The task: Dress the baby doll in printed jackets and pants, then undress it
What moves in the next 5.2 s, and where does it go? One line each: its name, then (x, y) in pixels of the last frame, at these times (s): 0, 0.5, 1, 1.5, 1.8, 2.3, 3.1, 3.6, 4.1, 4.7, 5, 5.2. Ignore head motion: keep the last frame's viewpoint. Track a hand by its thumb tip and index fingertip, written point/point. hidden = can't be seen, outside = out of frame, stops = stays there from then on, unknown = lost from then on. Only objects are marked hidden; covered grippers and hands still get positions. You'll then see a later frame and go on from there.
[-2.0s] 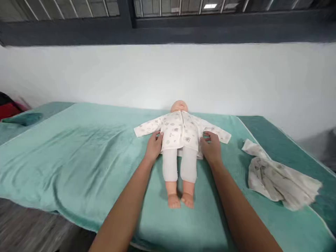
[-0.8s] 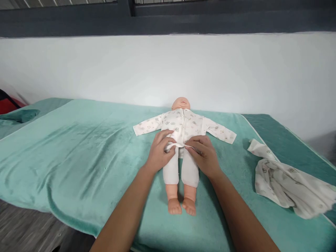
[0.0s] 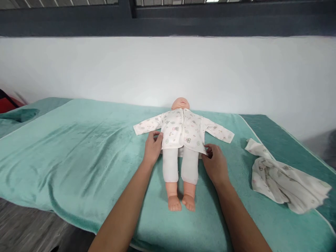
white printed baby pants: (286, 182) (286, 182) (286, 182) (286, 182) (272, 189) (180, 170) (183, 187) (198, 200) hidden (199, 205) hidden (195, 206)
left hand: (161, 133)/(161, 134) (161, 136)/(159, 134) (159, 139)/(158, 135) (161, 143)/(164, 141) (163, 150)/(167, 148) (184, 167)/(175, 138) (167, 148)/(162, 128) (187, 148)/(184, 106) (205, 117)/(182, 115) (200, 110)/(199, 110) (222, 168)/(212, 134) (190, 116)/(190, 107)
right hand: (204, 152)/(203, 147) (209, 155)/(207, 146) (209, 157)/(207, 145) (270, 177)/(276, 173) (262, 181)/(273, 187) (203, 156)/(192, 137) (211, 165)/(210, 151) (194, 142)/(189, 135) unknown

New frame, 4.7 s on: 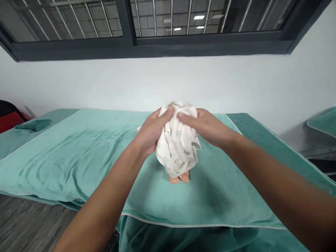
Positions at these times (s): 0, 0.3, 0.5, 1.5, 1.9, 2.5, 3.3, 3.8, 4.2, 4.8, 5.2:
white printed baby pants: (177, 139) (187, 140) (177, 141) (184, 139) (172, 136) (178, 137) (176, 184) (181, 183) (181, 175) (180, 166) (182, 159)
baby doll: (179, 178) (179, 178) (179, 178) (179, 178) (179, 178) (179, 178) (179, 178) (179, 178) (177, 139) (178, 137) (179, 136)
left hand: (178, 106)/(181, 108) (191, 132)/(190, 121) (176, 110)/(177, 106) (179, 123)/(186, 121) (170, 108)/(175, 104) (180, 116)/(182, 114) (186, 165)/(189, 162) (191, 165)/(193, 163) (187, 157)/(187, 157) (187, 158)/(190, 153) (180, 143)/(182, 141)
right hand: (178, 117)/(175, 123) (197, 88)/(183, 102) (178, 128)/(175, 129) (195, 96)/(182, 98) (190, 112)/(173, 115) (185, 112)/(176, 109) (187, 163)/(181, 171) (189, 167)/(185, 169) (191, 161)/(189, 159) (198, 151)/(194, 148) (198, 141)/(195, 141)

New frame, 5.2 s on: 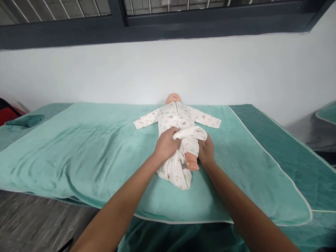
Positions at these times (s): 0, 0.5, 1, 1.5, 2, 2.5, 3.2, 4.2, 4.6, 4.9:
white printed baby pants: (180, 157) (177, 154) (177, 153) (173, 155) (175, 153) (174, 154) (176, 153) (179, 149) (177, 153) (178, 149)
left hand: (179, 139)/(181, 136) (173, 132)/(169, 128) (173, 141)/(175, 134) (166, 137)/(169, 133) (165, 135)/(169, 131) (166, 136)/(168, 133) (169, 141)/(171, 136) (172, 148)/(174, 144) (167, 137)/(167, 136) (168, 146)/(172, 142)
right hand: (198, 136)/(195, 135) (187, 134)/(184, 128) (177, 124)/(179, 127) (168, 138)/(172, 137) (174, 126)/(174, 127) (170, 133)/(170, 132) (168, 130)/(169, 132) (170, 135)/(168, 134) (173, 150)/(166, 144) (169, 136)/(168, 134)

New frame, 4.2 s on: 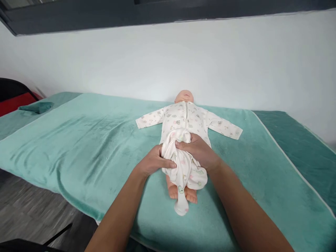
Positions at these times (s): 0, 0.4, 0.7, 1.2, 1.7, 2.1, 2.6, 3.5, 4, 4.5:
white printed baby pants: (183, 165) (179, 171) (182, 165) (179, 165) (180, 167) (183, 162) (182, 182) (178, 191) (176, 186) (168, 172)
baby doll: (185, 130) (185, 130) (185, 130) (185, 130) (185, 130) (185, 130) (185, 130) (183, 144) stops
left hand: (174, 163)/(177, 155) (170, 148)/(170, 144) (168, 160)/(175, 153) (163, 146)/(173, 145) (169, 147)/(171, 140) (175, 154)/(178, 145) (175, 183)/(176, 169) (168, 197)/(167, 185) (158, 174)/(159, 172) (160, 140)/(158, 150)
right hand: (173, 145)/(172, 142) (174, 169)/(167, 156) (172, 147)/(171, 142) (172, 140)/(167, 138) (170, 165)/(165, 153) (173, 144)/(169, 141) (173, 174)/(172, 170) (176, 179)/(187, 175) unknown

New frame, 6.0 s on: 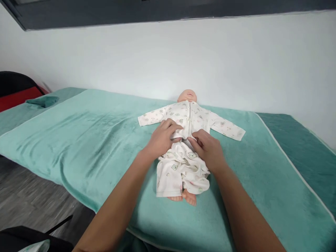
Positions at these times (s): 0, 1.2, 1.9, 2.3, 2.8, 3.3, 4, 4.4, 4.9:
white printed baby pants: (181, 169) (181, 169) (181, 170) (182, 173) (181, 162) stops
white printed baby jacket: (189, 119) (184, 124) (184, 120) (184, 120) (184, 120) (184, 120) (184, 120) (186, 119) (184, 117)
baby doll: (186, 138) (186, 138) (186, 138) (186, 138) (186, 138) (184, 130) stops
left hand: (181, 137)/(183, 129) (134, 122)/(136, 126) (163, 136)/(164, 136) (165, 155)/(168, 151) (165, 136)/(162, 137) (162, 123)/(162, 126) (171, 139)/(170, 139) (164, 133)/(166, 130) (164, 128)/(165, 130)
right hand: (190, 138)/(191, 141) (246, 143)/(253, 146) (203, 152)/(205, 154) (200, 161)/(204, 162) (205, 139)/(208, 141) (205, 131)/(207, 136) (203, 147)/(202, 150) (231, 145)/(237, 143) (215, 135)/(216, 134)

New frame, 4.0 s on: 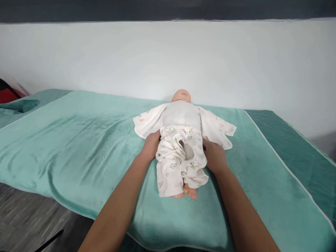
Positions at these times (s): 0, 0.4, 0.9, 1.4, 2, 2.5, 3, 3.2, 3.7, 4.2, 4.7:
left hand: (169, 139)/(168, 140) (162, 133)/(163, 130) (161, 128)/(163, 130) (165, 136)/(166, 133) (166, 123)/(165, 122) (168, 132)/(169, 128) unknown
right hand: (200, 145)/(199, 148) (225, 141)/(230, 139) (211, 133)/(212, 132) (193, 134)/(197, 134) (197, 128)/(198, 129) (192, 136)/(197, 134) (192, 134)/(190, 134) (193, 132)/(190, 134) (196, 129)/(198, 128) (197, 130)/(198, 127) (198, 128)/(198, 124)

